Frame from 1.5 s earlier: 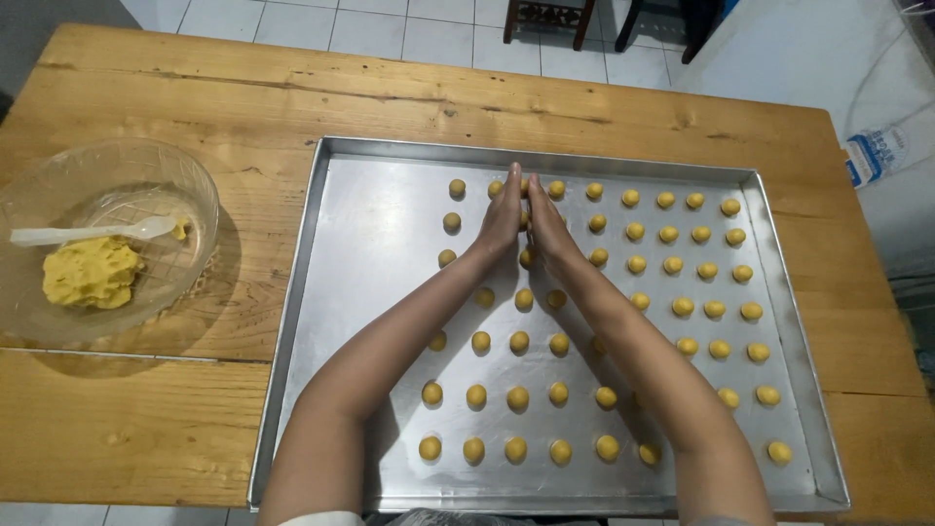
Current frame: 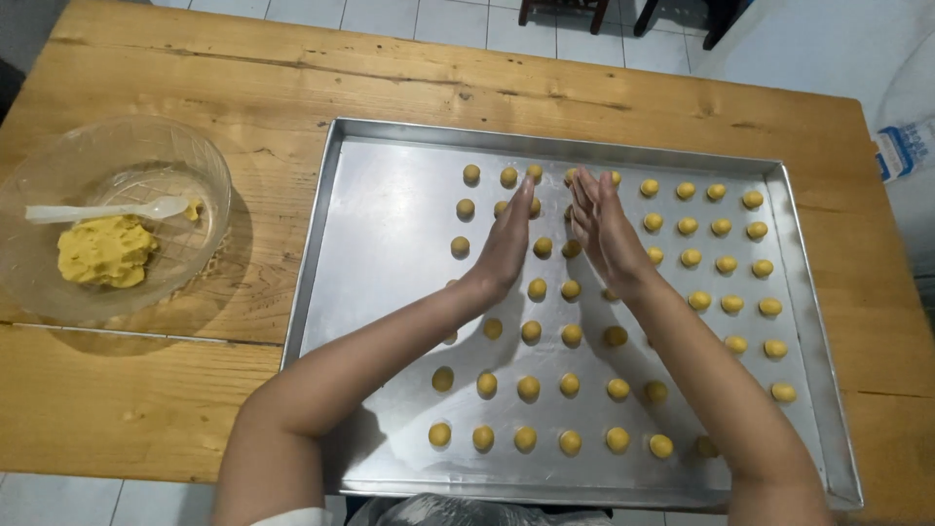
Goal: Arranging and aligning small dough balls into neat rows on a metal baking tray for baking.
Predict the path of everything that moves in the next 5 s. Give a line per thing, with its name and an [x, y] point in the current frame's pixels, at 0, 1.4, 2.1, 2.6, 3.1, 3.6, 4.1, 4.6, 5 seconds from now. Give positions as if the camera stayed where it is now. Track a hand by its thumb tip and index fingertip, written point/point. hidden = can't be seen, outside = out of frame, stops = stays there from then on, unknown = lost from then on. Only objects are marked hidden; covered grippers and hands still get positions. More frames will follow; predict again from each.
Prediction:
left hand: [526, 174]/[530, 172] [527, 227]/[533, 234] [525, 280]/[546, 259] [516, 289]/[533, 284] [523, 347]/[536, 315] [522, 342]/[529, 322] [506, 412]/[516, 398] [514, 436]/[512, 428] [515, 331]/[533, 302]
right hand: [611, 168]/[581, 169] [550, 245]/[543, 231] [618, 266]/[607, 233] [604, 301]/[596, 260] [554, 396]/[547, 373] [538, 393]/[533, 378] [566, 372]/[555, 346] [568, 368]/[564, 357] [619, 297]/[605, 262]

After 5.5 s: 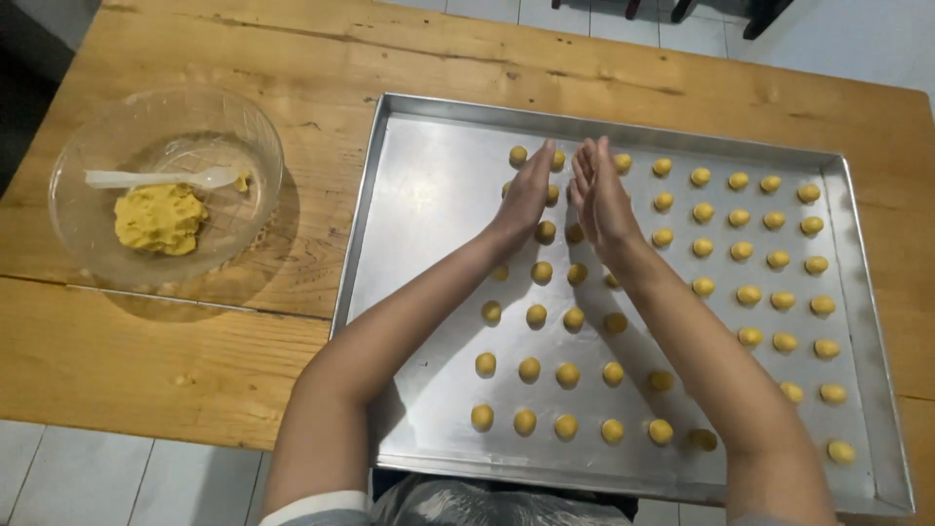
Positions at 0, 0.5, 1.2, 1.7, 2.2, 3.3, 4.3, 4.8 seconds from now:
right hand: [609, 137]/[587, 143] [557, 120]/[552, 140] [550, 123]/[544, 138] [741, 143]/[681, 129] [799, 270]/[721, 236] [745, 288]/[686, 256] [722, 293]/[665, 265] [720, 296]/[664, 266]

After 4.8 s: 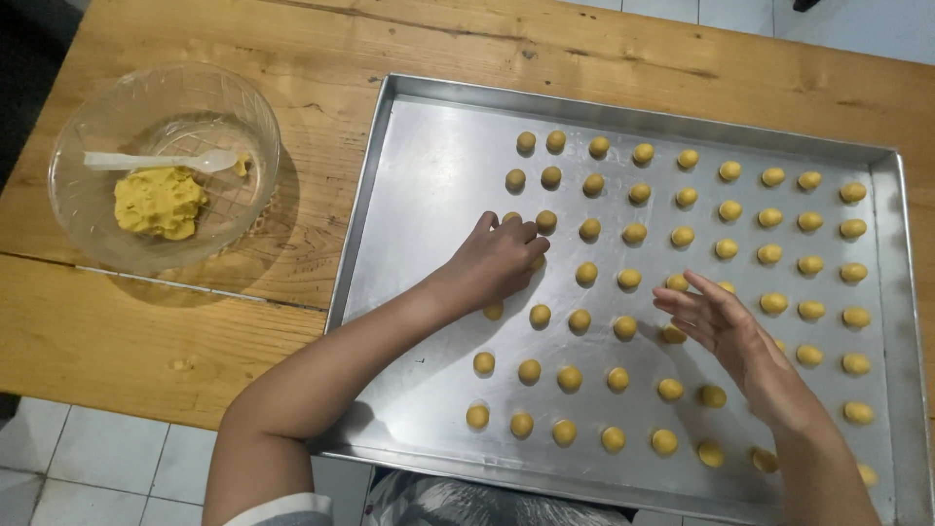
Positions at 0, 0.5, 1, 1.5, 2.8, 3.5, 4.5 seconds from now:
yellow dough ball: [539, 316] [539, 316] [539, 316] [539, 313] [599, 333] stops
left hand: [515, 254]/[524, 258] [519, 244]/[544, 228] [526, 251]/[516, 265] [538, 311]/[522, 313] [522, 361]/[536, 371] [531, 410]/[544, 424] [501, 443]/[526, 427]
right hand: [741, 316]/[681, 275] [741, 317]/[682, 276] [749, 316]/[679, 277] [748, 318]/[680, 275] [745, 315]/[687, 272] [758, 323]/[706, 266] [727, 321]/[690, 269]

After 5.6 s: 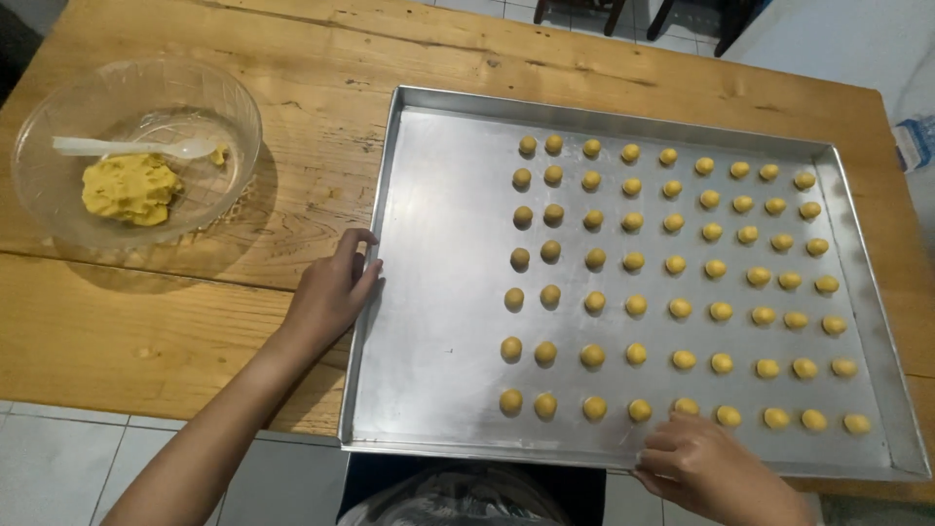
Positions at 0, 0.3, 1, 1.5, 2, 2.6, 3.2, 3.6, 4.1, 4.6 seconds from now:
metal baking tray: [624, 269] [650, 275] stops
yellow dough ball: [527, 146] [527, 146] [555, 146] [549, 141] stops
yellow dough ball: [522, 178] [522, 178] [522, 178] [522, 178] [522, 178] [555, 166] [542, 176] stops
left hand: [376, 266]/[373, 248] [460, 230]/[448, 182] [556, 166]/[540, 150] [550, 157]/[538, 148] [548, 161]/[543, 140] [544, 201]/[543, 176] [558, 144]/[545, 135] [547, 156]/[536, 146] [554, 137]/[540, 123] [543, 181]/[539, 175]
right hand: [635, 470]/[665, 481] [682, 456]/[652, 420] [612, 333]/[592, 316] [608, 343]/[589, 322] [627, 366]/[595, 334] [640, 370]/[613, 363] [625, 372]/[602, 360] [613, 372]/[593, 356] stops

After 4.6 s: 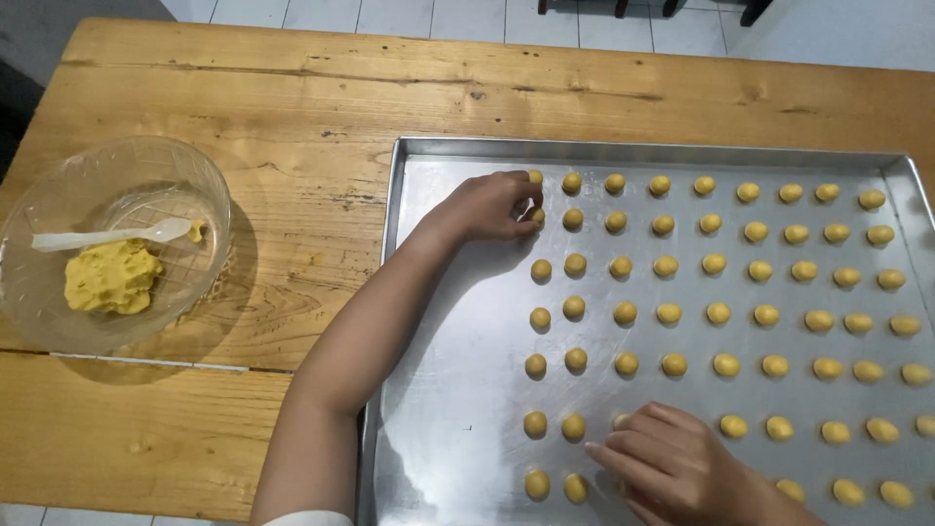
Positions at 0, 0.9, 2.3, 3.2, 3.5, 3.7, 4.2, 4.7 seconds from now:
left hand: [534, 224]/[529, 217] [542, 264]/[526, 266] [534, 313]/[543, 289] [534, 306]/[524, 302] [535, 303]/[533, 298] [536, 336]/[555, 298] [527, 372]/[539, 355] [526, 360]/[539, 344]
right hand: [613, 467]/[590, 452] [608, 471]/[586, 455] [611, 471]/[587, 460] [598, 472]/[590, 463] [605, 471]/[586, 457] [609, 460]/[596, 441] [598, 407]/[575, 373] [595, 410]/[572, 375]

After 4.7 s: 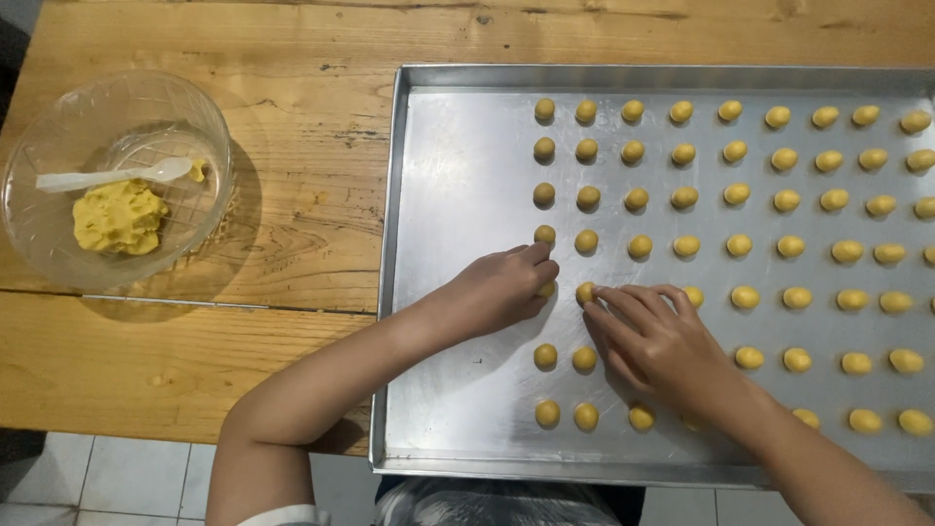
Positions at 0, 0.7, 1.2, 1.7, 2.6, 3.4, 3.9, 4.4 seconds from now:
yellow dough ball: [546, 413] [546, 413] [546, 413] [546, 413] [532, 406] stops
left hand: [535, 295]/[548, 279] [529, 369]/[547, 341] [533, 352]/[544, 332] [532, 373]/[546, 339] [522, 418]/[539, 385] [508, 344]/[542, 328] [498, 326]/[545, 289] [499, 320]/[540, 288]
right hand: [605, 342]/[582, 308] [590, 369]/[593, 343] [581, 366]/[587, 351] [590, 371]/[589, 349] [585, 365]/[588, 351] [591, 357]/[586, 332] [597, 336]/[599, 301] [603, 330]/[600, 292]

